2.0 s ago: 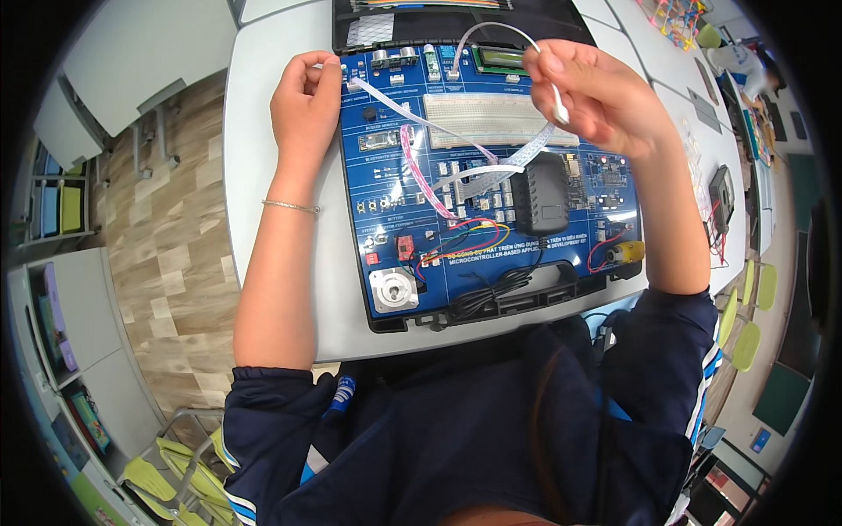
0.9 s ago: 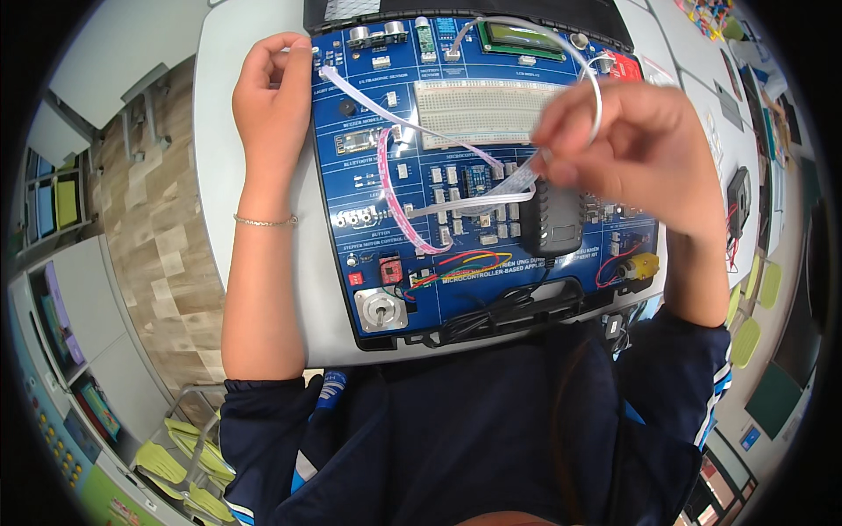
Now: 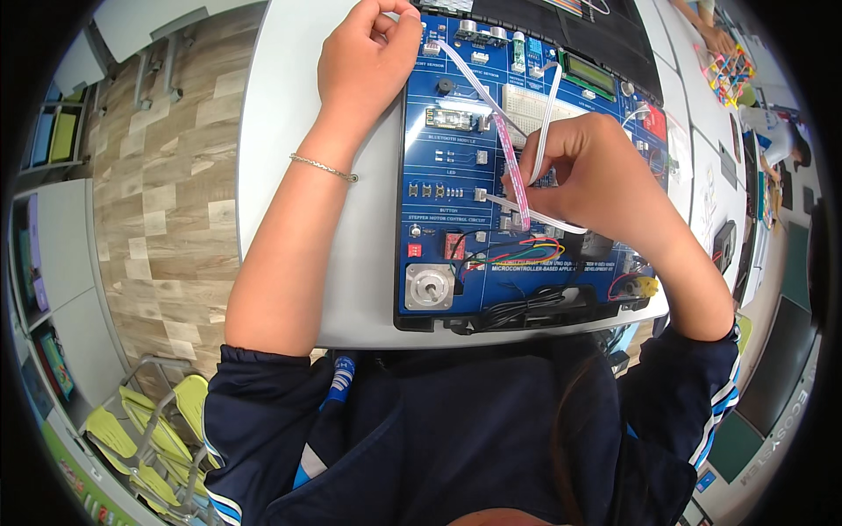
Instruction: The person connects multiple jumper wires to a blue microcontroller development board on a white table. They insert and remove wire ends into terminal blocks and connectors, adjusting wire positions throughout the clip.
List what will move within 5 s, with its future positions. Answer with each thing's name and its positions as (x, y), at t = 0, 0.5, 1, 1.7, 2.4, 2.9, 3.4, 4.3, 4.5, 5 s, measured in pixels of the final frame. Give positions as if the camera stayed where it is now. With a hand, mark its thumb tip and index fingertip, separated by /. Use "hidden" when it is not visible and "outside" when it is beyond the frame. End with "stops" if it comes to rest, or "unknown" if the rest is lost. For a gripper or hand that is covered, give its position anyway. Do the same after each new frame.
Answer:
white ribbon cable: (546, 125) (533, 122) (521, 117) (545, 122) stops
blue microcontroller kit in black case: (539, 171) (539, 171) (539, 171) (539, 171) (539, 171) (539, 171) (539, 171) (545, 139) (545, 138) (530, 133)
left hand: (414, 17)/(409, 15) (412, 19)/(409, 19) (404, 19)/(402, 20) (388, 16)/(387, 18) (367, 15)/(367, 18) (379, 18)/(379, 14) (369, 17)/(371, 17) (374, 13)/outside (375, 11)/outside (364, 7)/outside
right hand: (526, 194)/(524, 182) (527, 188)/(527, 178) (511, 184)/(520, 184) (707, 284)/(717, 288) (681, 268)/(703, 271) (704, 158)/(707, 153) (655, 107)/(655, 98) (649, 96)/(649, 79) (652, 94)/(654, 74) (647, 93)/(639, 74)

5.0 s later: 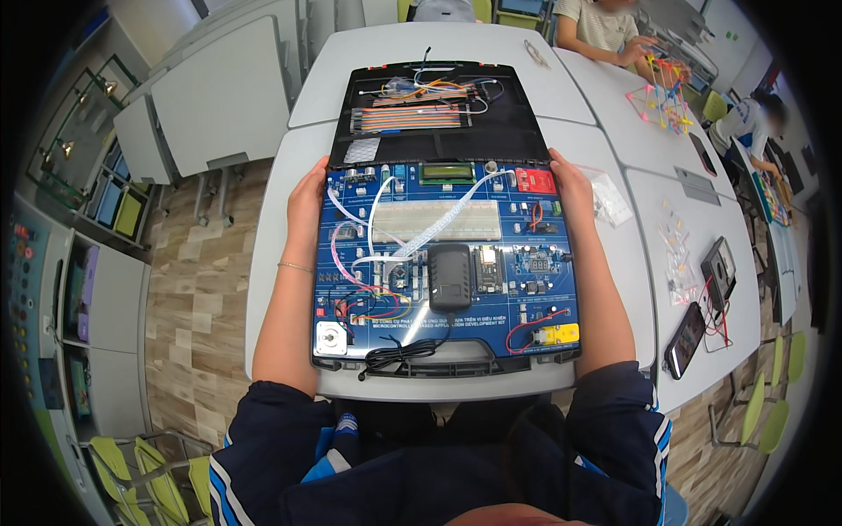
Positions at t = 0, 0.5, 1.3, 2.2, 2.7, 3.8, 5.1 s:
left hand: (320, 170)/(330, 158) (320, 169)/(329, 158) (320, 168)/(329, 158) (320, 168)/(329, 157) (320, 168)/(329, 158) (320, 167)/(329, 157) (365, 87)/(366, 84)

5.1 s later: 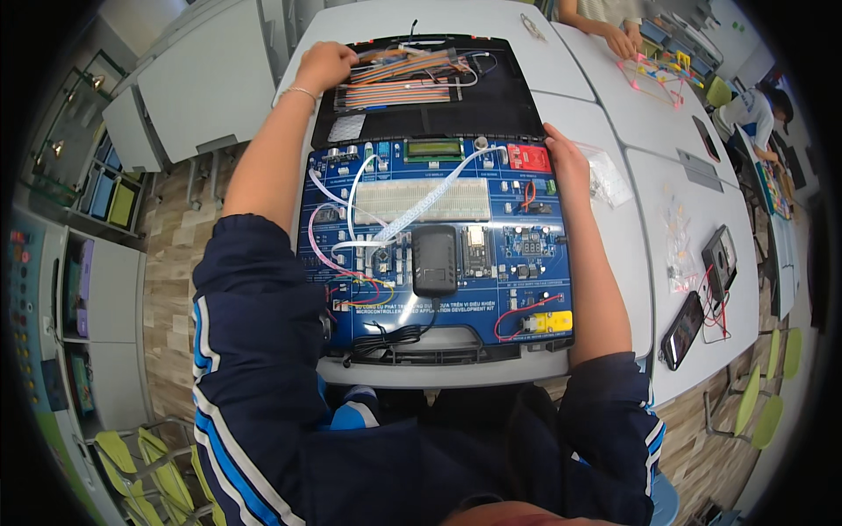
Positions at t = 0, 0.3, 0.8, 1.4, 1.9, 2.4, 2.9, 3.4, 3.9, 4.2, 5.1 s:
dark gray jumper wire strip: hidden (407, 64) (377, 60) (318, 96) (238, 163) (237, 250) (263, 272) (295, 275) (245, 233) (233, 209) (232, 214)
left hand: (353, 62)/(355, 58) (362, 53)/(366, 62) (320, 35)/(325, 44) (334, 27)/(340, 37) (332, 204)/(349, 184) (336, 225)/(323, 193) (354, 234)/(346, 213) (348, 226)/(349, 205) (306, 190)/(297, 168) (313, 186)/(309, 170) (312, 180)/(306, 164)
right hand: (550, 138)/(545, 122) (553, 138)/(548, 123) (554, 149)/(549, 134) (550, 148)/(543, 133) (553, 147)/(545, 132) (564, 148)/(558, 134) stops

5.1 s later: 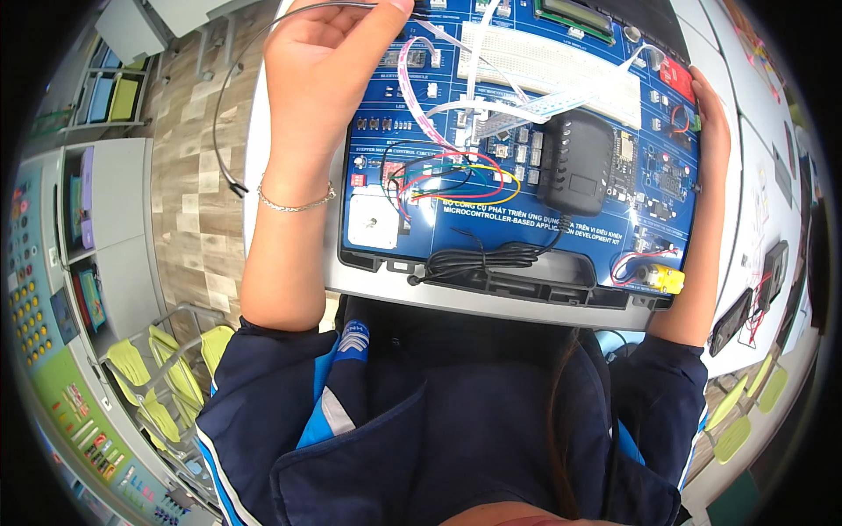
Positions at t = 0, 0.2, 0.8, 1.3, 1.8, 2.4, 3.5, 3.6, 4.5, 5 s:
dark gray jumper wire strip: (243, 55) (248, 54) (231, 34) outside outside outside hidden hidden outside outside
left hand: (395, 2)/outside (396, 5)/outside outside outside outside (428, 3)/outside (470, 40)/(487, 16) (471, 38)/(488, 15) outside outside
right hand: (700, 81)/(688, 65) (701, 82)/(689, 67) (702, 84)/(689, 71) (702, 84)/(690, 70) (726, 79)/(727, 56) outside (511, 36)/(537, 34) (515, 38)/(541, 37) (522, 82)/(561, 88) (540, 72)/(578, 87)

